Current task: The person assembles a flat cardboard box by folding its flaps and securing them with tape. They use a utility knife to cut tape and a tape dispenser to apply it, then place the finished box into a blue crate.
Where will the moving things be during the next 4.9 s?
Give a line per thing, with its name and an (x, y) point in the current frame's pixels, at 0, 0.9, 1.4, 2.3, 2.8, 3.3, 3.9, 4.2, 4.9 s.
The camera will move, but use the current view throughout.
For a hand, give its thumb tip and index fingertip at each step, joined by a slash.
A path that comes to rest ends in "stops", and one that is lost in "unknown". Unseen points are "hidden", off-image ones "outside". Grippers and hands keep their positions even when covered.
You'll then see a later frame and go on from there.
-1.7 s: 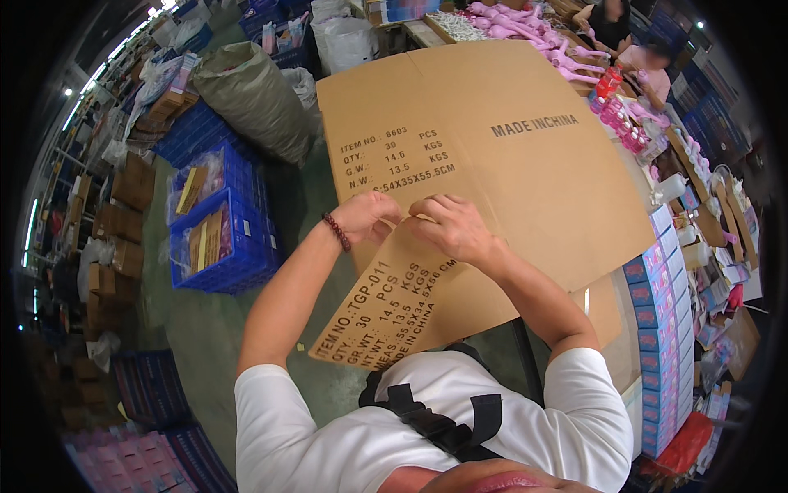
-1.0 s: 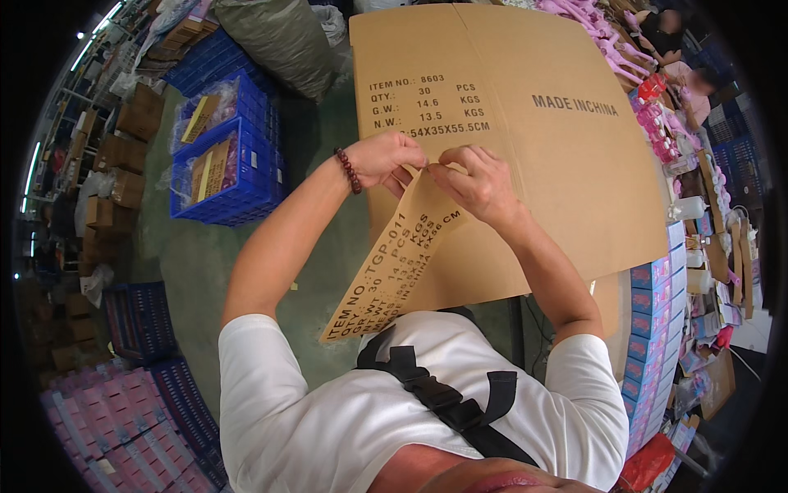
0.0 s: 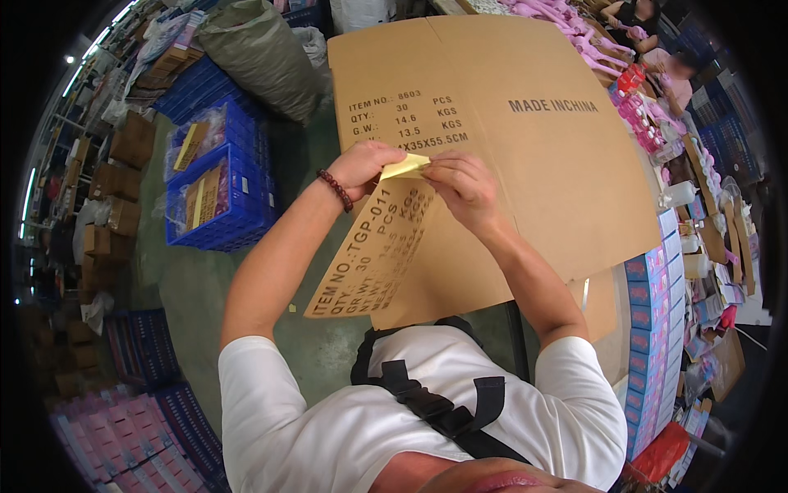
printed brown shipping label: (376, 246) (403, 38) outside (457, 20) (448, 59) (462, 79) (469, 91) (470, 103) (444, 107)
yellow backing paper: (404, 166) (263, 168) (240, 253) (297, 259) (279, 286) (295, 298) (312, 309) (317, 314) (297, 299)
left hand: (404, 152)/(408, 162) (213, 188)/(220, 184) (196, 149)/(194, 130) (319, 95)/(318, 87) (308, 118)/(298, 123) (329, 125)/(321, 130) (360, 132)/(350, 134) (370, 137)/(360, 140) (375, 100)/(361, 107)
right hand: (428, 178)/(430, 170) (597, 12)/(604, 3) unknown

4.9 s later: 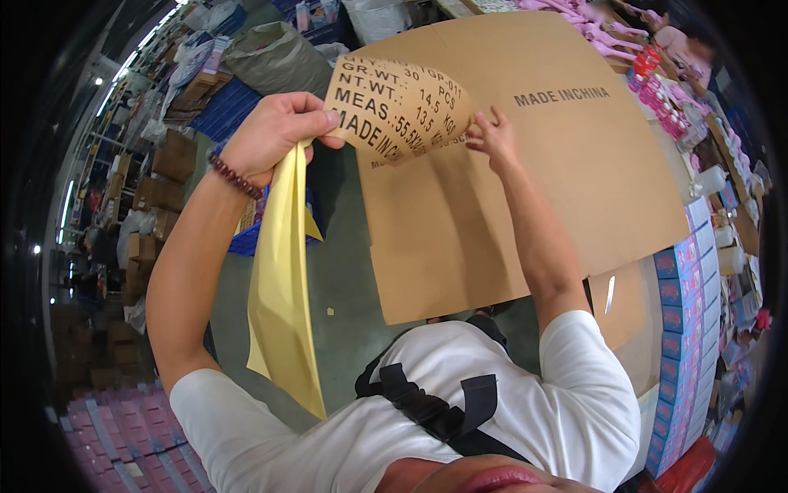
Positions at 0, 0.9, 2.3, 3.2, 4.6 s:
printed brown shipping label: (400, 108) (307, 169) (270, 176) (247, 154) (338, 65)
yellow backing paper: (283, 277) (264, 270) (237, 275) (231, 282) (308, 241)
left hand: (336, 114)/(330, 120) (280, 100)/(279, 107) (256, 125)/(252, 131) (234, 136)/(234, 144) (290, 128)/(290, 135)
right hand: (477, 112)/(493, 109) (380, 192)/(357, 209) (355, 187)/(338, 205) (286, 222)/(259, 244) (402, 39)/(409, 44)

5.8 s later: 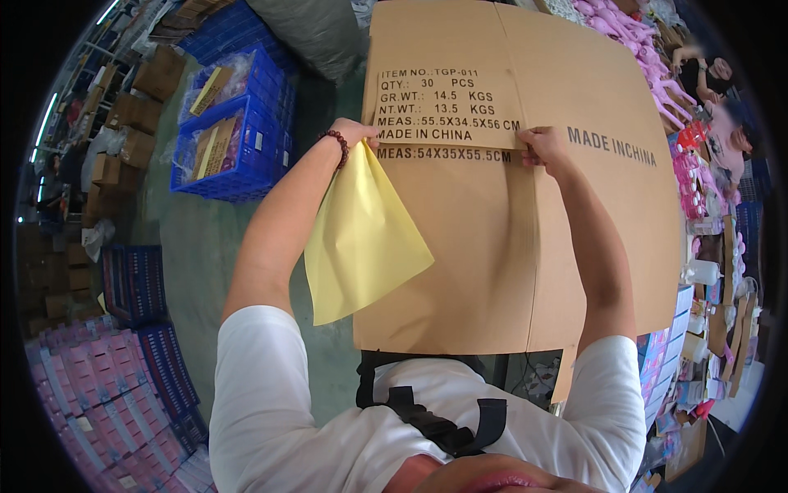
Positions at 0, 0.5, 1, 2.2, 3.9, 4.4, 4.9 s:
printed brown shipping label: (446, 106) (448, 114) (445, 117) (445, 119) (440, 119) (443, 120) (439, 127)
yellow backing paper: (359, 234) (355, 246) (355, 256) (353, 261) (316, 298) (314, 296) (313, 293)
left hand: (377, 131)/(374, 136) (378, 138)/(372, 144) (380, 148)/(376, 152) (381, 152)/(376, 156) (370, 222)/(371, 211) (369, 225)/(366, 215) (373, 220)/(373, 210)
right hand: (518, 131)/(521, 138) (518, 138)/(521, 145) (520, 144)/(524, 154) (523, 152)/(526, 162) (386, 173)/(402, 137) (392, 95)/(405, 75) (500, 96)/(515, 80)

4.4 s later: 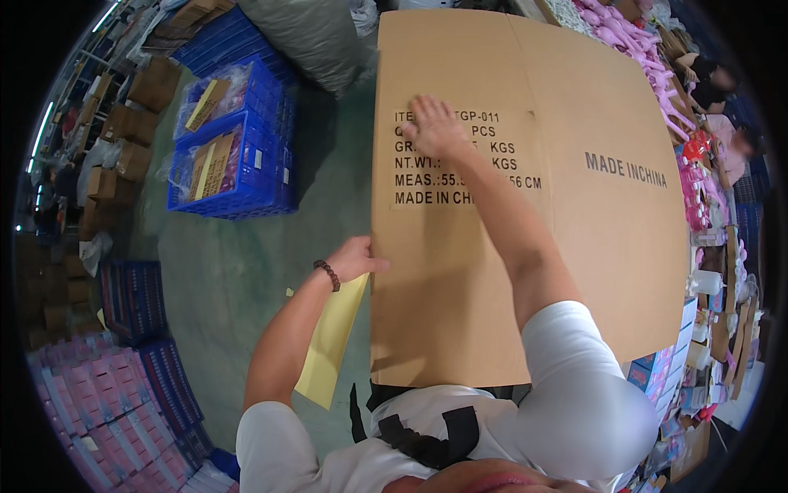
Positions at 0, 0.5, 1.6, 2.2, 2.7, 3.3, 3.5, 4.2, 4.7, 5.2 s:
yellow backing paper: (331, 339) (331, 337) (336, 341) (329, 336) (312, 333) (497, 379) (504, 395) (460, 407) (460, 419) (486, 492)
left hand: (385, 265)/(381, 252) (389, 262)/(389, 248) (390, 264)/(387, 251) (373, 245)/(369, 241) (364, 232)/(350, 207) (485, 433)/(459, 413) (482, 406)/(458, 361) (416, 387)/(431, 394) (457, 437)/(465, 456) (512, 480)/(518, 476)
right hand: (406, 123)/(418, 99) (518, 124)/(532, 105) (511, 196)/(523, 170) (525, 209)/(546, 189) (427, 308)/(450, 241) (544, 389)/(536, 379) (546, 391)/(536, 382) (539, 401)/(539, 398) (482, 456)/(503, 424) (513, 482)/(514, 473)

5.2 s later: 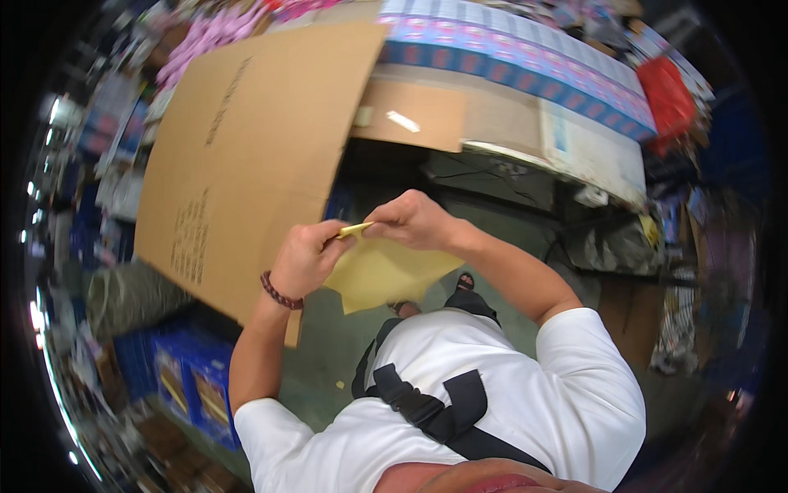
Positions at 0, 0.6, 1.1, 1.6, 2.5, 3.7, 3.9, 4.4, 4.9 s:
yellow backing paper: (384, 269) (528, 175) (656, 173) (641, 247) hidden hidden hidden hidden hidden
blank brown adhesive sheet: (406, 115) (406, 115) (406, 115) (406, 115) (408, 122) (415, 130) (412, 129) (421, 140) (416, 139)
metal utility knife blade: (403, 121) (403, 121) (403, 121) (403, 121) (403, 121) (430, 118) (427, 115) (432, 109) (453, 91)
narrow brown strip with yellow end: (363, 117) (363, 117) (363, 117) (363, 117) (363, 117) (381, 139) (381, 140) (395, 115) (426, 94)
left hand: (345, 237)/(347, 229) (523, 109)/(527, 107) (532, 101)/(531, 99) (518, 124)/(516, 127) (358, 131)/(359, 140) (402, 145)/(401, 150) (400, 146)/(400, 149) (397, 155)/(398, 159) (395, 153)/(398, 159)
right hand: (368, 234)/(370, 230) (555, 184)/(546, 180) (650, 192)/(650, 194) (627, 259)/(629, 259) (649, 147)/(649, 144) (441, 128)/(437, 108) (440, 125)/(438, 110) (441, 119)/(442, 116) (451, 100)/(455, 104)

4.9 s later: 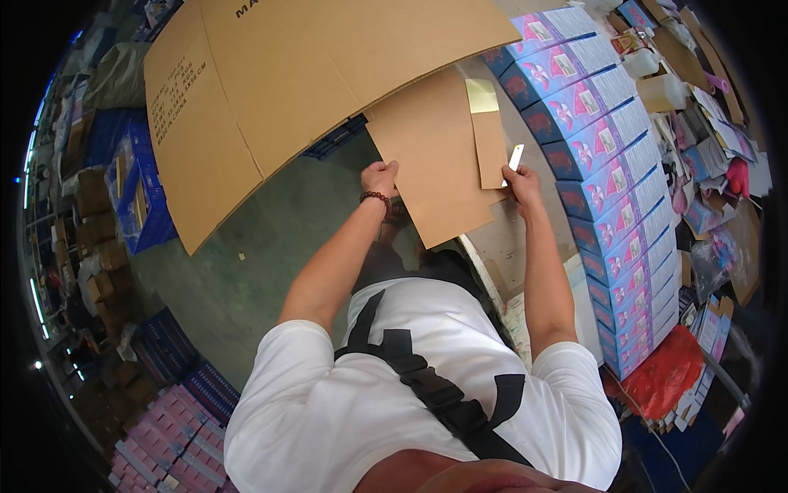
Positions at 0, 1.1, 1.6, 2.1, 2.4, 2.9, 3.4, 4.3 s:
blank brown adhesive sheet: (428, 166) (415, 193) (383, 87) (309, 29) (312, 1) outside outside outside
metal utility knife blade: (513, 163) (507, 161) (478, 79) outside outside outside outside outside
narrow brown strip with yellow end: (488, 136) (473, 149) (494, 164) stops
left hand: (396, 161)/(395, 168) (351, 180)/(352, 170) (278, 127)/(284, 109) (255, 78)/(260, 70) (257, 44)/(264, 42) (255, 24)/(269, 32) (249, 17)/(262, 18) (253, 16)/(263, 17)
right hand: (503, 166)/(504, 172) (513, 169)/(515, 171) (509, 92)/(495, 94) outside outside outside outside outside

